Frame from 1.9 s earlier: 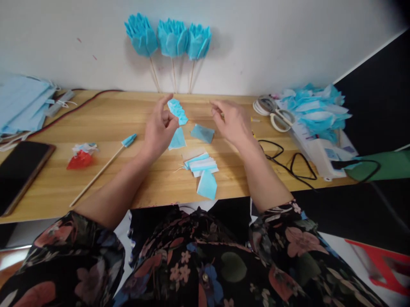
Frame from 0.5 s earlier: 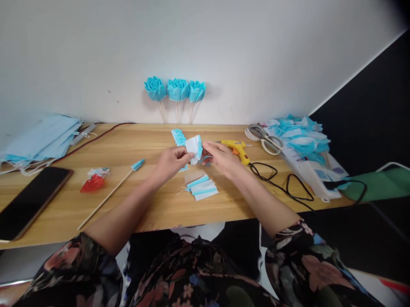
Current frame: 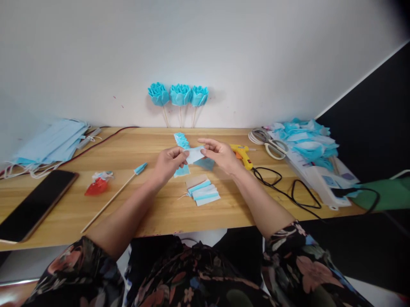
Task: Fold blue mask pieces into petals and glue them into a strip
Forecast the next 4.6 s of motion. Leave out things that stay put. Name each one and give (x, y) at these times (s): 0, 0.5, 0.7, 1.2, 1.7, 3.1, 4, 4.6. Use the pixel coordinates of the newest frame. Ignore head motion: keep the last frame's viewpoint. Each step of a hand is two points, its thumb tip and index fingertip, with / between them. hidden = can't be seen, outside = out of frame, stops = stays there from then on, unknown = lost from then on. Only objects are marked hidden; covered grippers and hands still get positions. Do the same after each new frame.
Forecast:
blue and white mask square: (195, 154) (194, 152) (195, 154) (194, 151) (197, 147) stops
left hand: (190, 153)/(185, 162) (194, 156)/(184, 166) (195, 157)/(186, 166) (189, 149)/(184, 160) (186, 145)/(186, 155) (195, 159)/(193, 157) (192, 156)/(187, 160) (194, 155)/(193, 150)
right hand: (200, 152)/(196, 141) (196, 156)/(192, 145) (196, 154)/(195, 150) (200, 151)/(198, 148) (202, 150)/(200, 146) (204, 148)/(202, 146) (204, 147)/(203, 146) (206, 145)/(205, 142)

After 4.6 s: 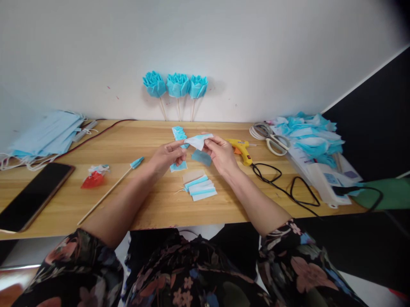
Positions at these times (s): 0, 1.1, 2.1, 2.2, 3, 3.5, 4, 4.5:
blue and white mask square: (198, 142) (187, 150) (193, 145) (192, 146) (186, 147) (187, 145) (197, 135) (200, 140)
left hand: (190, 150)/(191, 144) (186, 145)/(183, 147) (178, 137)/(180, 147) (181, 137)/(185, 151) (185, 147)/(183, 153) (184, 145)/(182, 151) (175, 140)/(178, 136) (176, 139)/(177, 137)
right hand: (204, 140)/(203, 136) (194, 148)/(192, 148) (200, 141)/(203, 147) (200, 142)/(202, 147) (202, 139)/(195, 141) (206, 136)/(196, 139) (208, 128)/(208, 133) (212, 131)/(207, 127)

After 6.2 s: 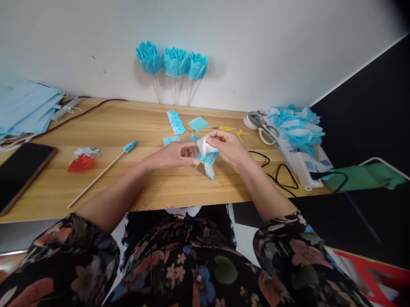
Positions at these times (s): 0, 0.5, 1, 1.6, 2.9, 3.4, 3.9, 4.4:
pleated blue and white mask piece: (208, 151) (200, 141) (190, 128) (200, 131) (210, 118) (216, 113) (199, 129) (192, 131)
narrow white mask strip: (209, 171) (199, 176) stops
translucent white mask scrap: hidden (192, 157) (189, 150) (189, 151) (206, 157) stops
left hand: (201, 163)/(200, 155) (196, 155)/(184, 158) (193, 148)/(191, 150) (194, 151)/(187, 155) (199, 152)/(194, 165) (198, 153)/(192, 163) (192, 139)/(192, 140) (186, 134)/(186, 144)
right hand: (205, 140)/(204, 142) (198, 123)/(198, 125) (200, 135)/(195, 111) (201, 127)/(201, 114) (209, 120)/(207, 110) (216, 115)/(215, 103) (199, 132)/(198, 112) (196, 134)/(191, 121)

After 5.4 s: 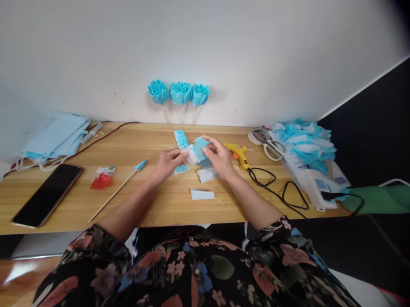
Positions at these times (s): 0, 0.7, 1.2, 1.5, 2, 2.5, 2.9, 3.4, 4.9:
left hand: (190, 153)/(184, 163) (193, 145)/(187, 146) (195, 149)/(192, 139) (198, 154)/(195, 143) (199, 154)/(196, 146) (192, 146)/(190, 142) (188, 142)/(187, 137) (191, 143)/(196, 146) (193, 144)/(192, 156)
right hand: (202, 148)/(201, 138) (208, 143)/(206, 133) (203, 147)/(200, 140) (203, 147)/(199, 141) (204, 148)/(200, 148) (208, 143)/(206, 144) (212, 141)/(209, 142) (208, 144)/(205, 147) (212, 106)/(210, 91)

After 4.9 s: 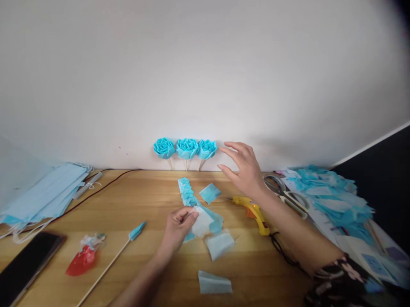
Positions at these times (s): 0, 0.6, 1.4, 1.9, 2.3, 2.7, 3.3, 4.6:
pleated blue and white mask piece: (205, 222) (205, 223) (203, 221) (202, 221) (194, 216) (199, 218) (202, 213) (198, 215)
left hand: (200, 212)/(198, 219) (201, 213)/(199, 221) (201, 212)/(199, 220) (202, 214)/(200, 221) (195, 210)/(195, 212) (196, 216)/(194, 215) (184, 202)/(184, 199) (192, 206)/(192, 206)
right hand: (220, 164)/(217, 150) (204, 158)/(202, 146) (183, 156)/(180, 145) (165, 156)/(162, 147) (176, 159)/(175, 147) (206, 199)/(196, 195) (211, 207)/(210, 203) (200, 210)/(205, 214)

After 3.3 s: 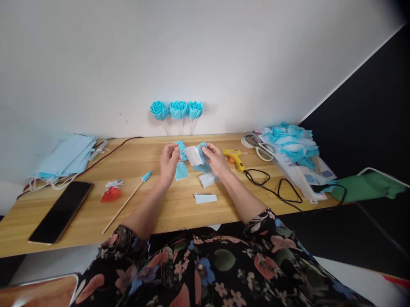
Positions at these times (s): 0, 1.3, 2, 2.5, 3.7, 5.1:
left hand: (182, 147)/(181, 149) (188, 152)/(188, 154) (188, 150)/(189, 155) (188, 150)/(186, 155) (187, 150)/(186, 156) (193, 152)/(191, 154)
right hand: (201, 148)/(202, 150) (194, 153)/(199, 159) (195, 152)/(200, 159) (195, 151)/(199, 155) (191, 155)/(193, 154) (200, 147)/(205, 155)

